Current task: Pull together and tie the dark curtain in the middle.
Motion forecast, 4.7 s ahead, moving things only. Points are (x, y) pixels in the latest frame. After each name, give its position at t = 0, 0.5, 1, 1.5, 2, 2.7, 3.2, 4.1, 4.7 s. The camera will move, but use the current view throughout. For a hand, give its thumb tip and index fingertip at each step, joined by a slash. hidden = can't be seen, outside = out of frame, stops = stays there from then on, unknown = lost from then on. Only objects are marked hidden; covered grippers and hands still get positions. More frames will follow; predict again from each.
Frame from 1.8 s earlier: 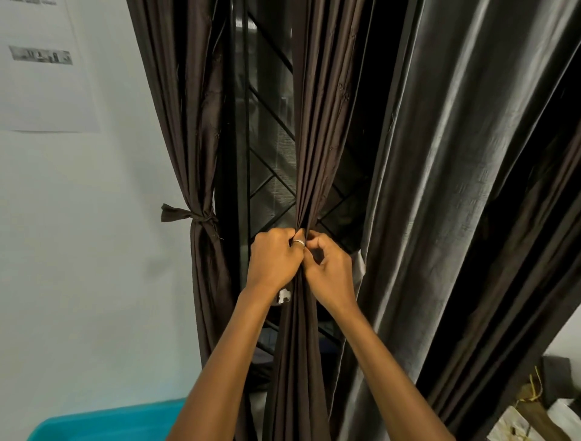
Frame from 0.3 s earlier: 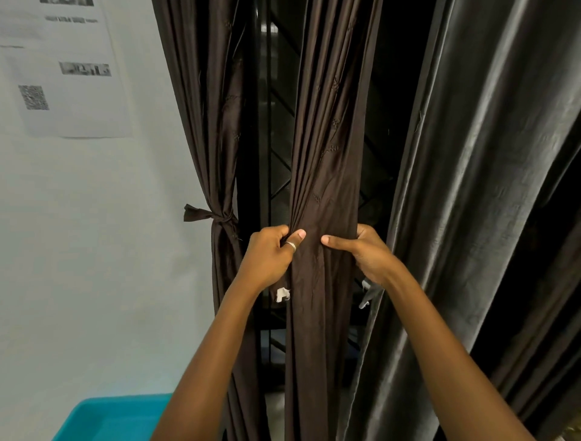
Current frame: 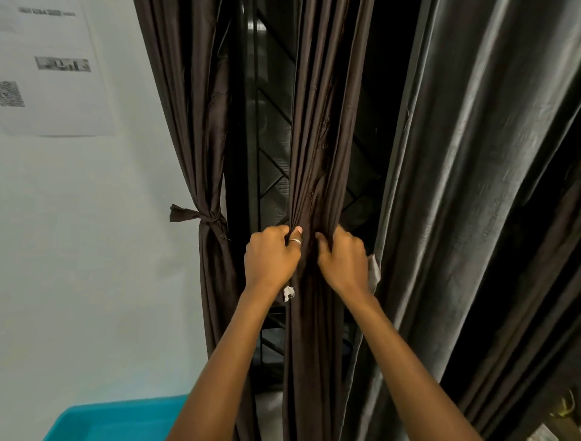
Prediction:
dark brown curtain: (315, 207) (307, 206) (299, 204) (296, 204) (295, 205) (294, 200) (291, 199) (288, 195) (278, 194)
left hand: (299, 228)/(285, 253) (303, 227)/(298, 247) (303, 226)/(284, 242) (296, 224)/(275, 235) (285, 224)/(275, 214) (303, 247)/(295, 227) (302, 224)/(297, 217) (285, 229)/(292, 235) (277, 228)/(285, 233)
right hand: (320, 234)/(324, 231) (282, 262)/(299, 235) (326, 241)/(311, 224) (324, 237)/(312, 243) (299, 247)/(291, 235) (289, 268)/(287, 233) (284, 270)/(298, 255) (294, 214)/(296, 205) (295, 224)/(287, 207)

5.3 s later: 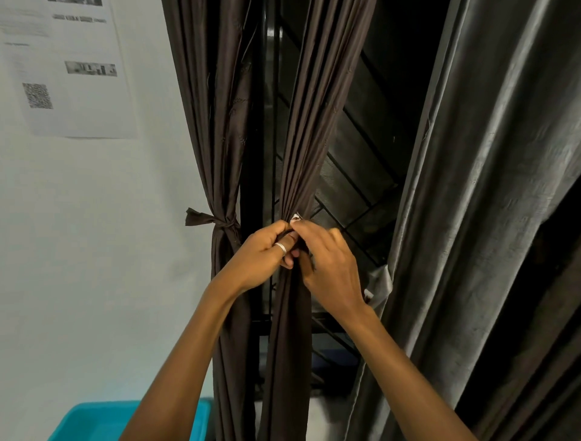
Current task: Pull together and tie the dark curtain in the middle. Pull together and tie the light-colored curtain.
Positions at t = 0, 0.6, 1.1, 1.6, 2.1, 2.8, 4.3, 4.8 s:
dark brown curtain: (297, 202) (309, 200) (311, 211) (318, 215) (318, 215) (329, 230) stops
light grey curtain: (470, 205) (470, 205) (470, 205) (470, 205) (470, 205) (470, 205) (452, 242) (510, 270)
left hand: (294, 235)/(305, 235) (301, 231)/(300, 235) (309, 235)/(307, 229) (302, 246)/(296, 240) (309, 244)/(301, 243) (366, 266)/(360, 281) (407, 278)/(393, 283) (428, 295)/(429, 305)
right hand: (301, 252)/(295, 221) (297, 254)/(299, 229) (326, 254)/(326, 245) (349, 251)/(344, 246) (342, 253)/(340, 249) (387, 284)/(383, 279) (397, 285)/(389, 292) (431, 303)/(429, 316)

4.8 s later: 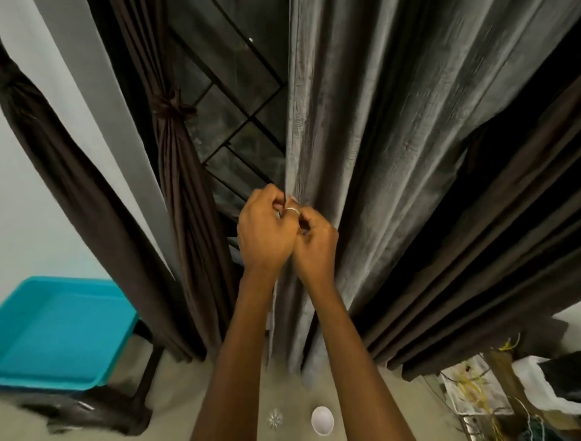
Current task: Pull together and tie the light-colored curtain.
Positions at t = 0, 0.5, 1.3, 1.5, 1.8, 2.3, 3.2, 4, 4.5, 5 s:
light grey curtain: (354, 168) (360, 168) (330, 156) (348, 163) (350, 167) (350, 168) (340, 178) (363, 177) (366, 174) (350, 167)
left hand: (287, 201)/(282, 212) (286, 204)/(279, 221) (260, 198)/(258, 197) (284, 203)/(277, 195) (281, 210)/(283, 201) (282, 200)/(278, 194) (259, 199)/(257, 194) (309, 215)/(305, 217) (298, 202)/(292, 212) (281, 197)/(277, 204)
right hand: (290, 210)/(285, 225) (356, 205)/(376, 195) (327, 217)/(329, 225) (298, 219)/(297, 226) (290, 218)/(287, 217) (298, 226)/(292, 209) (394, 232)/(394, 239) (307, 228)/(300, 225) (342, 225)/(339, 210) (409, 211)/(415, 208)

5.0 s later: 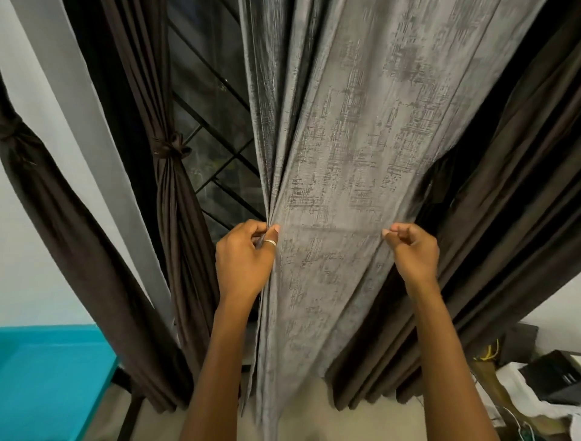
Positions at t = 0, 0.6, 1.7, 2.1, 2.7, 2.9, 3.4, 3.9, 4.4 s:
light grey curtain: (331, 195) (355, 207) (361, 201) (349, 200) (381, 204) (364, 209) (360, 207) (349, 197) (344, 196)
left hand: (274, 225)/(270, 231) (311, 238)/(308, 245) (299, 233)/(295, 237) (290, 234)/(287, 240) (321, 235)/(314, 235) (339, 242)/(330, 238) (347, 246)/(351, 235) (340, 236)/(329, 227) (332, 248)/(329, 235)
right hand: (385, 231)/(389, 228) (326, 254)/(328, 253) (346, 263)/(352, 250) (381, 236)/(414, 225) (429, 253)/(438, 275) (384, 264)/(383, 263) (343, 266)/(336, 246) (338, 262)/(329, 238) (339, 239)/(348, 214)

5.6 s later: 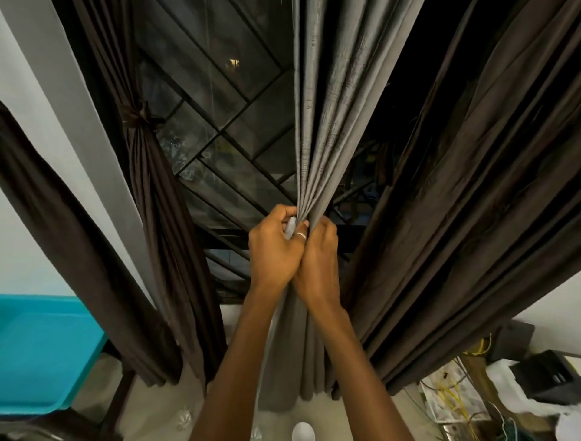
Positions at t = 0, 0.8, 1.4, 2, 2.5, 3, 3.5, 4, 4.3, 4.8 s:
light grey curtain: (315, 195) (315, 186) (309, 184) (303, 184) (301, 182) (306, 181) (304, 178) (310, 180) (301, 178) (305, 184)
left hand: (303, 220)/(299, 213) (302, 216)/(299, 212) (294, 207)/(285, 204) (294, 210)/(284, 206) (314, 209)/(288, 207) (300, 223)/(298, 217) (300, 218)/(293, 218) (299, 211)/(293, 199) (289, 207)/(275, 194) (299, 225)/(310, 225)
right hand: (292, 234)/(316, 214) (322, 221)/(316, 194) (324, 221)/(320, 221) (317, 227)/(317, 219) (307, 231)/(294, 233) (310, 220)/(292, 191) (306, 217)/(297, 216) (308, 213)/(312, 225) (315, 215)/(319, 205) (331, 219)/(323, 207)

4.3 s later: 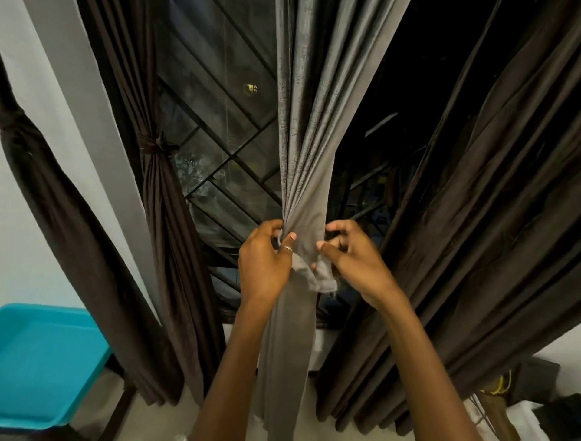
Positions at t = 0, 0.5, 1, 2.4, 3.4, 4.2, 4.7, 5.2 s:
light grey curtain: (305, 205) (309, 210) (308, 208) (289, 202) (296, 205) (303, 208) (302, 210) (308, 216)
left hand: (293, 232)/(279, 219) (302, 251)/(313, 251) (298, 245)/(306, 244) (288, 239)/(299, 219) (298, 239)/(297, 222) (302, 227)/(303, 224) (303, 233)/(306, 230) (304, 247)/(302, 239)
right hand: (319, 241)/(322, 231) (334, 245)/(326, 234) (303, 264)/(316, 232) (307, 224)/(303, 212) (293, 262)/(300, 254) (320, 258)/(308, 258) (308, 255)/(300, 243) (315, 256)/(306, 256)

